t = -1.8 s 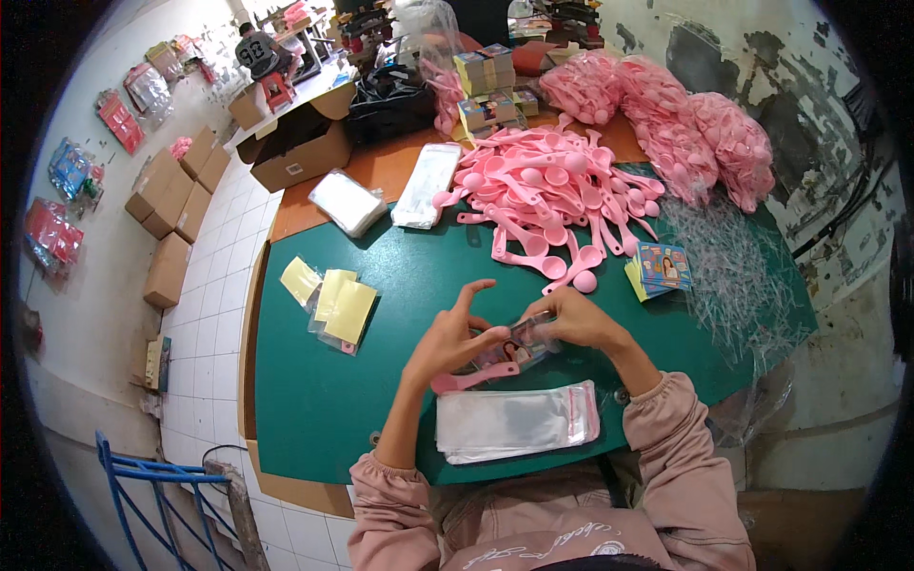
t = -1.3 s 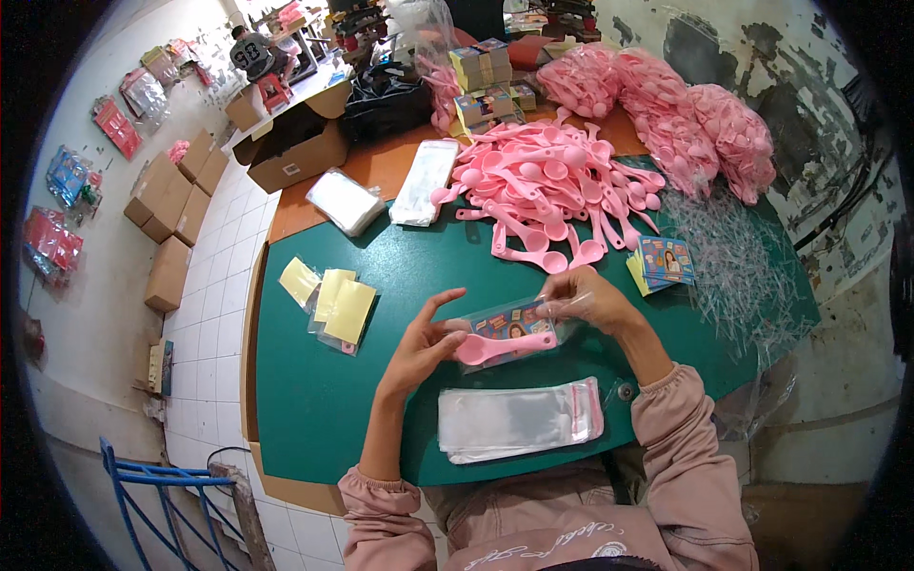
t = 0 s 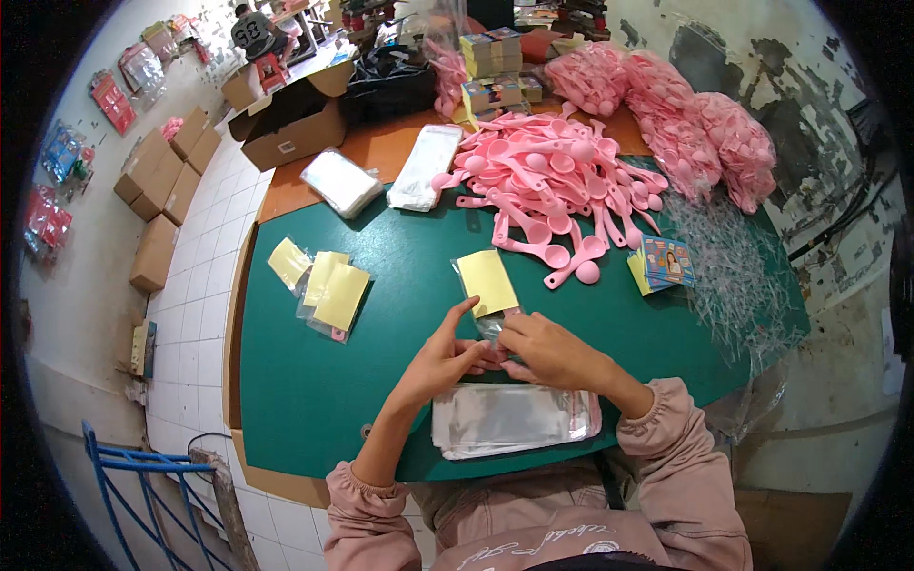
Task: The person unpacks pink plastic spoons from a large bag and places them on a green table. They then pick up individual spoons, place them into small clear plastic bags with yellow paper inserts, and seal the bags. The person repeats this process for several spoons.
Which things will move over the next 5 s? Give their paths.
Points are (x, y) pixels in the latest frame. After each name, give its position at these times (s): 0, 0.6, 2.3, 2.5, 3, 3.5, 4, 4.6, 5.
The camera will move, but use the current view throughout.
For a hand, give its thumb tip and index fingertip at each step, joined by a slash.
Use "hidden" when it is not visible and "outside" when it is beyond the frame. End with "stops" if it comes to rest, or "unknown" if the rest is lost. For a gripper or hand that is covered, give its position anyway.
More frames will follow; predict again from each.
clear packet with pink spoon and card: (487, 293) (494, 296) (456, 288) (323, 274) stops
pink plastic spoon: (537, 250) (537, 250) (537, 250) (537, 250) (551, 253) (605, 291) (584, 313) (551, 270) (540, 295)
small clear plastic bag: hidden hidden hidden hidden (518, 392) (527, 380) (502, 348) (494, 332) (500, 329)
left hand: (487, 347)/(478, 303) (490, 334)/(498, 321) (443, 330)/(444, 299) (327, 312)/(311, 292) (545, 389)/(546, 370) (534, 362)/(529, 356) (502, 321)/(499, 314) (494, 294)/(484, 279) (507, 303)/(510, 296)
right hand: (507, 367)/(506, 351) (671, 230)/(669, 218) (523, 290)/(524, 271) (520, 261)/(525, 245) (539, 261)/(542, 249) (577, 281)/(564, 257) (569, 303)/(563, 302) (575, 242)/(563, 246) (553, 264)/(550, 259)

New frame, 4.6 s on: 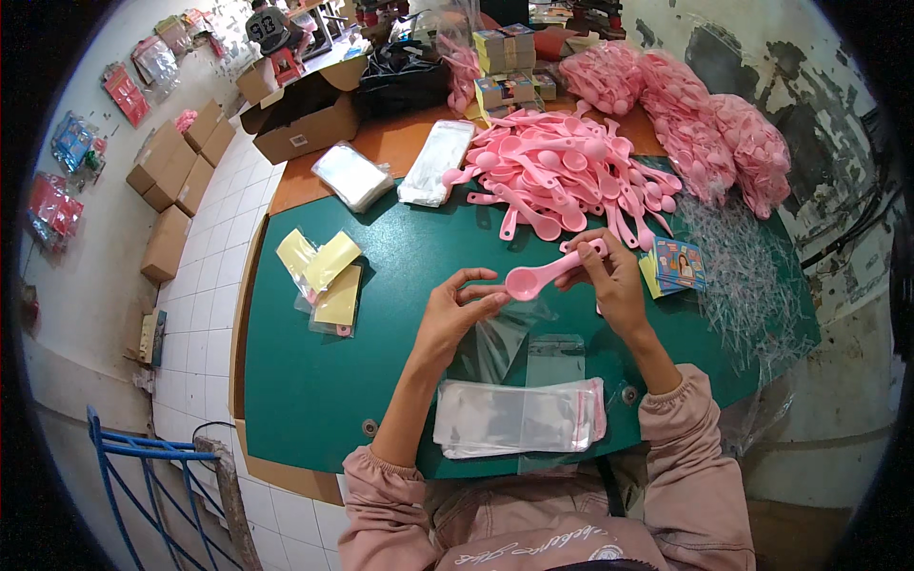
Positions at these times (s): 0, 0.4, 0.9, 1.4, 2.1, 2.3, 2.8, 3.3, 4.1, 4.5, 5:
pink plastic spoon: (553, 270) (540, 295) (518, 302) (481, 320) (471, 336) (468, 338) (461, 337) (452, 340) (452, 339) (469, 352) (463, 344)
small clear plastic bag: (500, 331) (506, 329) (512, 321) (496, 304) (509, 314) (506, 316) (503, 314) (500, 318) (497, 322) (507, 341) (509, 324)
printed card with yellow back: (678, 264) (678, 264) (678, 264) (668, 263) (587, 237) (582, 267) (578, 255) (558, 276) (550, 286) (525, 327) (515, 315)
left hand: (501, 294)/(491, 278) (513, 302)/(517, 295) (510, 296)/(527, 306) (478, 268)/(507, 272) (501, 281)/(525, 290) (502, 282)/(526, 289) (504, 285)/(523, 291) (503, 280)/(522, 291) (502, 281)/(517, 292) (516, 308)/(526, 313) (507, 299)/(519, 290)
right hand: (584, 242)/(572, 246) (561, 264)/(558, 260) (548, 274)/(552, 272) (660, 251)/(671, 239) (626, 236)/(622, 228) (602, 255)/(598, 243) (615, 244)/(614, 232) (597, 256)/(596, 245) (589, 265)/(589, 255) (567, 311)/(574, 300) (586, 272)/(579, 261)

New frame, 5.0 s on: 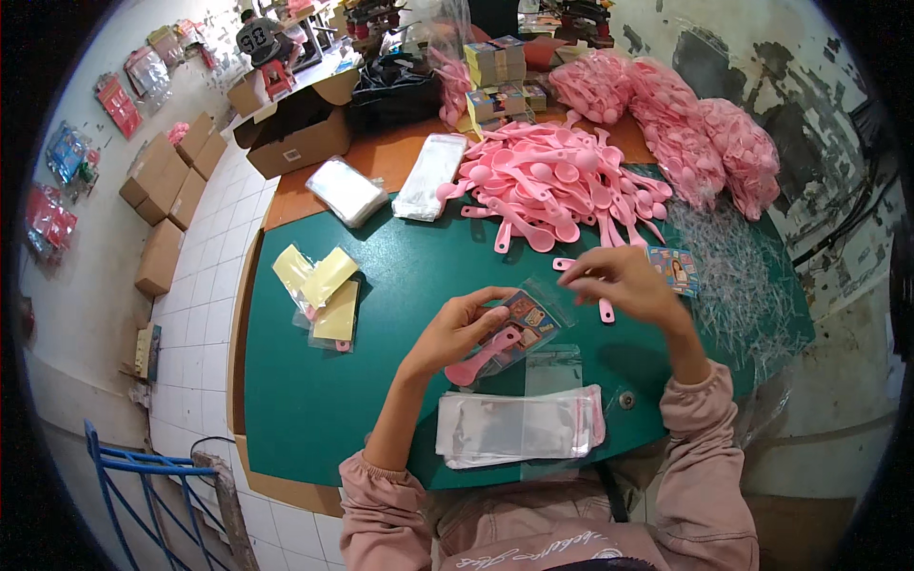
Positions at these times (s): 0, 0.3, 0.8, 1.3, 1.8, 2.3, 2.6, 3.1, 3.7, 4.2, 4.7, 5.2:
pink plastic spoon: (480, 358) (489, 360) (501, 338) (520, 332) (518, 324) (515, 316) (519, 319) (509, 318) (511, 310) (508, 316) (504, 317) (397, 305)
small clear plastic bag: (511, 334) (507, 345) (516, 326) (528, 320) (509, 306) (492, 305) (497, 304) (491, 302) (489, 295) (489, 293) (485, 292) (377, 280)
printed card with yellow back: (518, 325) (513, 336) (515, 317) (522, 312) (501, 290) (490, 291) (493, 292) (486, 285) (485, 284) (487, 283) (484, 283) (375, 270)
left hand: (509, 309)/(521, 299) (519, 316)/(525, 288) (480, 343)/(476, 332) (481, 340)/(489, 302) (490, 330)/(480, 300) (490, 353)/(459, 302) (491, 350)/(466, 306) (484, 337)/(501, 327) (486, 347)/(487, 333) (476, 332)/(475, 331) (474, 322)/(467, 324) (367, 312)/(355, 287)
right hand: (587, 281)/(579, 270) (538, 321)/(531, 308) (554, 314)/(554, 317) (547, 317)/(551, 310) (537, 324)/(527, 296) (512, 382)/(510, 361) (505, 381)/(503, 367) (708, 230)/(711, 215) (522, 333)/(524, 317) (518, 327)/(518, 318) (516, 311)/(520, 309) (556, 301)/(548, 282)

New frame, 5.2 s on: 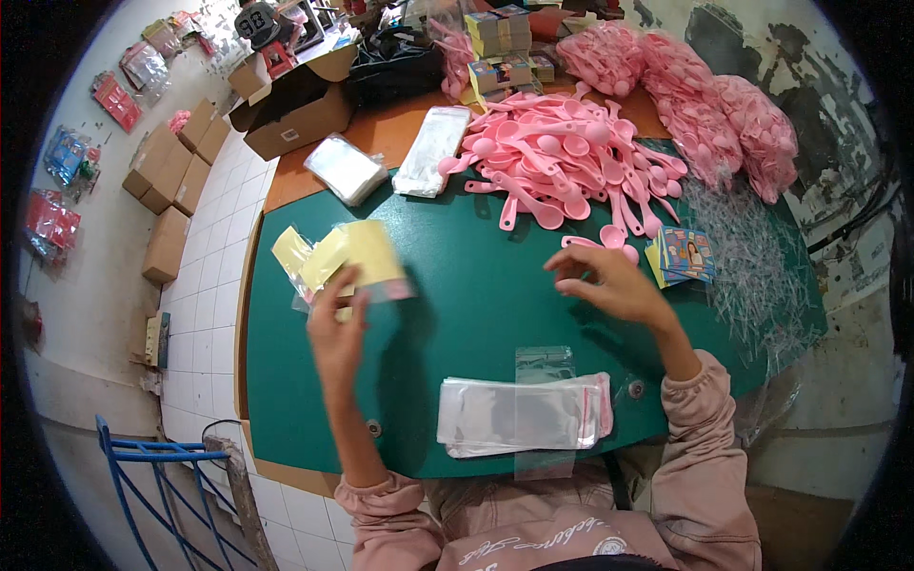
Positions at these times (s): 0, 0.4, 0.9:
pink plastic spoon: (396, 287) (300, 296) (300, 296)
small clear plastic bag: (374, 261) (286, 291) (286, 291)
printed card with yellow back: (371, 251) (281, 285) (281, 285)
small clear plastic bag: (544, 411) (544, 411) (513, 325)
left hand: (365, 295)/(353, 269) (538, 387)/(496, 373) (510, 316)/(508, 300)
right hand: (562, 282)/(555, 261) (621, 282)/(631, 272) (611, 256)/(610, 238)

